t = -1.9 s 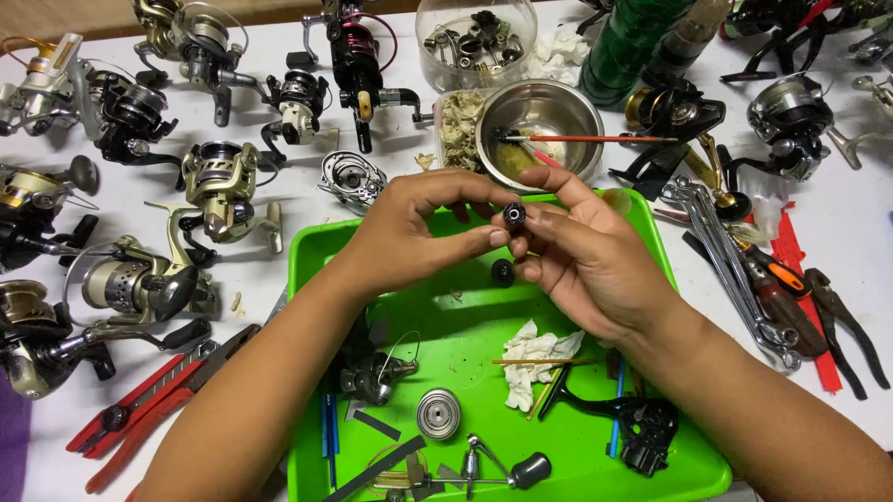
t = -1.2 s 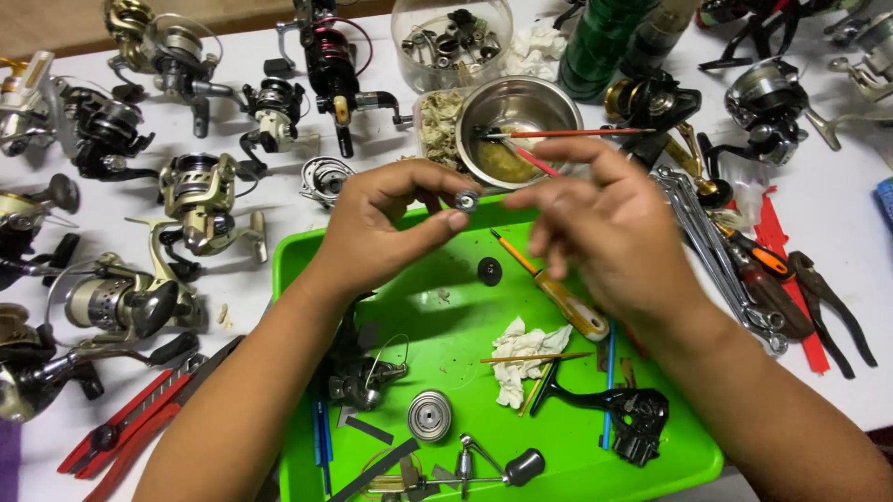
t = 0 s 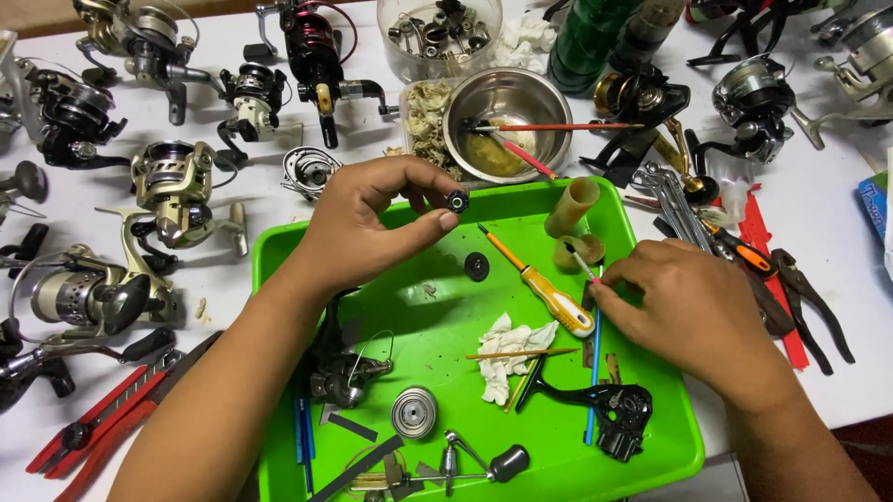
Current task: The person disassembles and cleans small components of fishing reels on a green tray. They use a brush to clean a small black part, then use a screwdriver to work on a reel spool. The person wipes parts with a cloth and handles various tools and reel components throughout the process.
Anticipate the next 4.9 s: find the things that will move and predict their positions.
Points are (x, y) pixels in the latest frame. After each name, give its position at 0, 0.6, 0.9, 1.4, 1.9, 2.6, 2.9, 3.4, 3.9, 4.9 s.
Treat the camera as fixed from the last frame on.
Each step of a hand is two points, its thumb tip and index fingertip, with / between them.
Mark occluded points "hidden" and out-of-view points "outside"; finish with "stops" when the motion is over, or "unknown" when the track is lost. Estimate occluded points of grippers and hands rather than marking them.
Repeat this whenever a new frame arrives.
pink-handled paintbrush: (597, 283) (633, 265) (650, 255) (607, 266) (609, 264) (589, 247) (606, 238) (700, 230) (653, 248) (610, 234)
small round grease cup: (568, 255) (584, 266) (591, 270) (586, 273) (588, 272) (561, 262) (554, 250) stops
right hand: (598, 290)/(614, 287) (636, 282)/(638, 280) (653, 262)/(651, 256) (599, 282)/(608, 264) (607, 273)/(615, 263) (576, 257)/(586, 246) (591, 251)/(588, 230) (720, 256)/(697, 248) (614, 263)/(596, 243) (585, 243)/(573, 235)

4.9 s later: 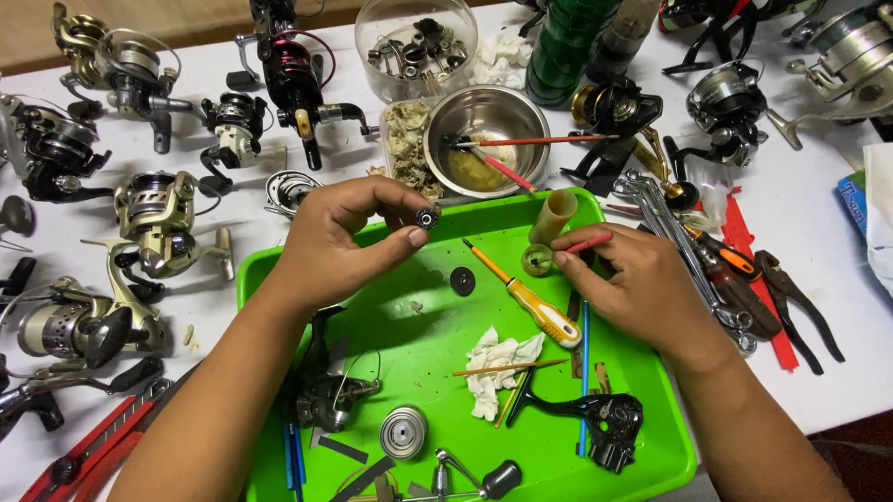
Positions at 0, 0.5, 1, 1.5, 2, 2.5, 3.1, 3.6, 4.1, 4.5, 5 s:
small black cylindrical reel part with bearing: (426, 218) (449, 239) (459, 258) (460, 262) (461, 265) (460, 261) (449, 242) (449, 241) (453, 248) (463, 250) (513, 221)
pink-handled paintbrush: (589, 244) (682, 223) (569, 255) (550, 275) (547, 270) (565, 274) (610, 306) (569, 301) hidden hidden hidden
left hand: (426, 232)/(427, 205) (442, 253)/(446, 232) (453, 274)/(455, 250) (456, 277)/(457, 255) (459, 280)/(458, 257) (456, 276)/(457, 255) (444, 256)/(448, 234) (444, 254)/(448, 232) (445, 262)/(454, 232) (452, 263)/(460, 232) (458, 272)/(469, 233)
right hand: (565, 254)/(552, 246) (634, 222)/(640, 208) (532, 261)/(527, 246) (515, 276)/(504, 267) (512, 269)/(504, 261) (530, 273)/(519, 263) (598, 306)/(581, 289) (580, 334)/(560, 309) (499, 263)/(473, 240) (480, 261)/(450, 260) (522, 235)/(504, 227)

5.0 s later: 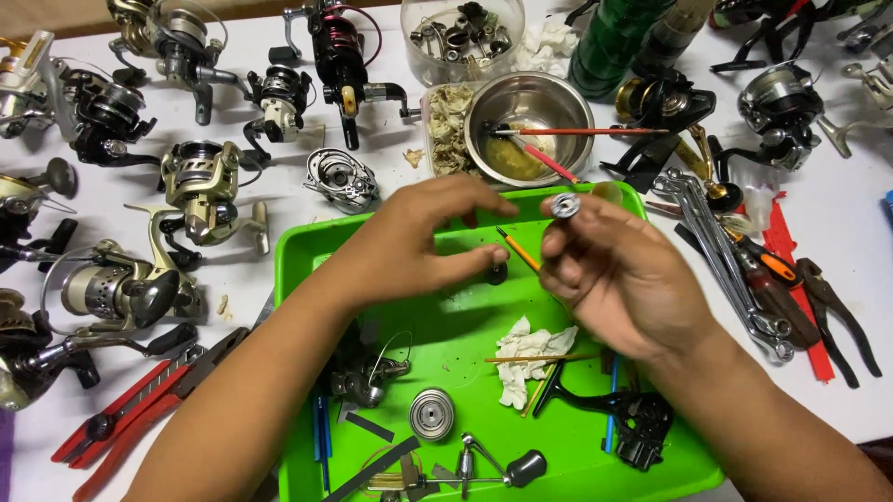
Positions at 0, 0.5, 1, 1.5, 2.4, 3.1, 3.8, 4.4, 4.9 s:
small black cylindrical reel part with bearing: (565, 206) (588, 187) (587, 187) (530, 216) (523, 218) (515, 225) (507, 232) (504, 237) (512, 244)
black round disc cap: (495, 273) (495, 270) (491, 268) (495, 229) (500, 223) (501, 224) (500, 232) (497, 238) (508, 245)
left hand: (504, 256)/(517, 217) (490, 286)/(500, 239) (492, 288)/(503, 261) (495, 250)/(505, 208) (499, 251)/(507, 199) (500, 252)/(508, 199) (504, 262)/(513, 207) (500, 265)/(515, 211) (506, 270)/(524, 222)
right hand: (574, 221)/(554, 212) (599, 206)/(586, 204) (600, 206)/(575, 195) (543, 230)/(532, 215) (537, 229)/(522, 218) (527, 235)/(517, 218) (518, 241)/(517, 224) (513, 246)/(512, 241) (520, 265)/(535, 212)

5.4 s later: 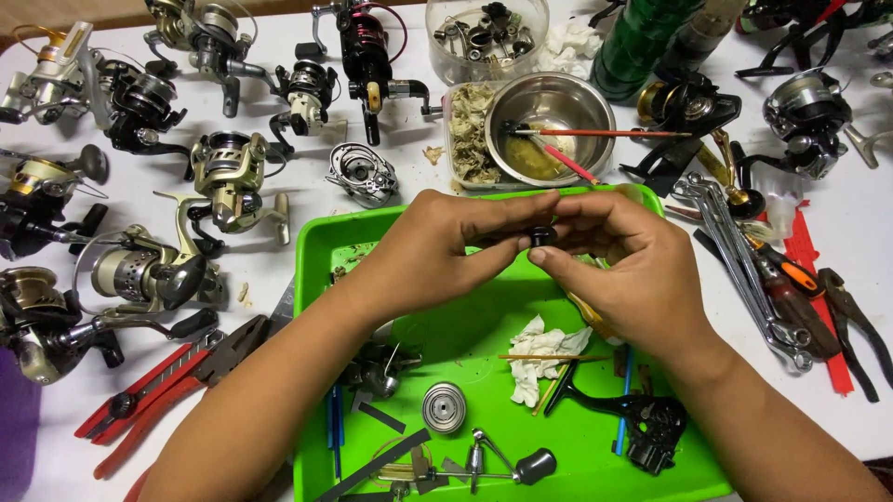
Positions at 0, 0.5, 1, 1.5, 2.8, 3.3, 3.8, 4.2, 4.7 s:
small black cylindrical reel part with bearing: (541, 237) (531, 248) (525, 249) (528, 246) hidden hidden hidden hidden hidden
black round disc cap: (541, 233) (531, 242) (525, 244) (527, 242) (473, 174) (471, 170) (469, 168) stops
thin wooden stick: (555, 357) (555, 357) (555, 357) (555, 357) (545, 359) (553, 379) (558, 371) stops
left hand: (519, 247)/(555, 196) (524, 255)/(553, 187) (519, 257)/(548, 187) (522, 258)/(545, 187) (471, 181)/(472, 129) (469, 178)/(467, 129) (467, 176)/(461, 127) (465, 175)/(459, 132) (461, 172)/(452, 130)
right hand: (537, 257)/(552, 210) (534, 263)/(540, 232) (534, 265)/(536, 234) (532, 264)/(536, 231) (535, 342)/(541, 341) (542, 348)/(536, 356) (581, 303)/(554, 285) (767, 200)/(773, 184) (744, 203)/(745, 185)

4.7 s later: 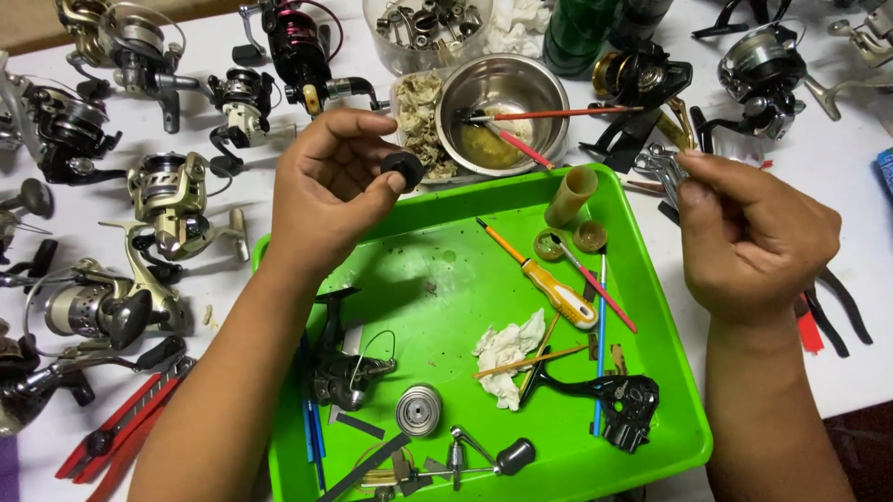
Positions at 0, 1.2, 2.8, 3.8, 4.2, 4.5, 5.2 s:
black round disc cap: (402, 170) (402, 171) (414, 175) (373, 132) (394, 153) (436, 195) (452, 216)
left hand: (400, 176)/(386, 133) (401, 178)/(390, 134) (412, 179)/(401, 129) (365, 139)/(305, 69) (393, 158)/(335, 73) (443, 205)/(405, 101) (459, 223)/(435, 121)
right hand: (693, 180)/(693, 161) (678, 183)/(668, 173) unknown

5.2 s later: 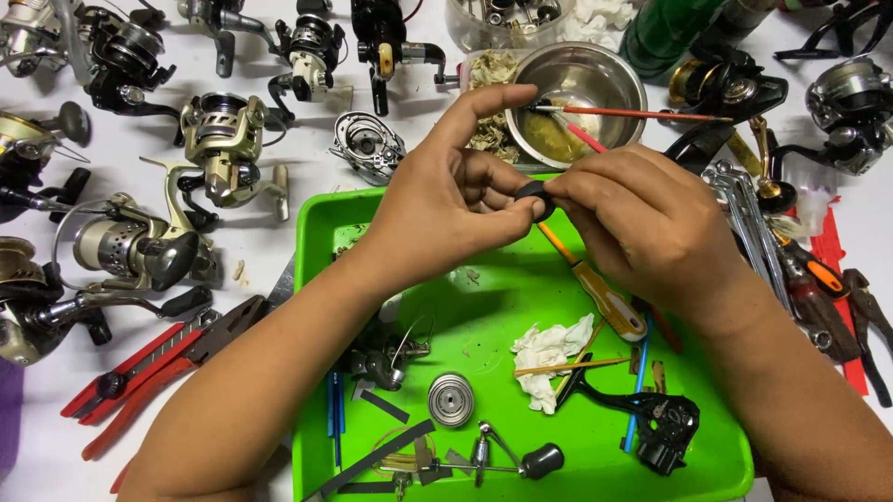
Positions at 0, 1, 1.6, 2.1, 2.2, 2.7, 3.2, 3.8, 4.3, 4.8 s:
black round disc cap: (534, 201) (533, 203) (535, 214) (533, 223) (532, 224) (522, 209) (473, 137) stops
left hand: (542, 208)/(534, 96) (542, 212)/(537, 102) (541, 223)/(544, 115) (539, 231)/(550, 128) (537, 231)/(550, 133) (524, 210)/(529, 134) (467, 137)/(457, 81) (464, 134)/(456, 79) (468, 131)/(455, 77) (471, 137)/(461, 78)
right hand: (563, 193)/(556, 182) (557, 201)/(544, 190) (558, 210)/(553, 206) (552, 219)/(550, 214) (552, 221)/(552, 216) (559, 208)/(550, 176) (482, 261)/(472, 254) (465, 240)/(459, 243) (474, 255)/(485, 250) (534, 289)/(532, 300)

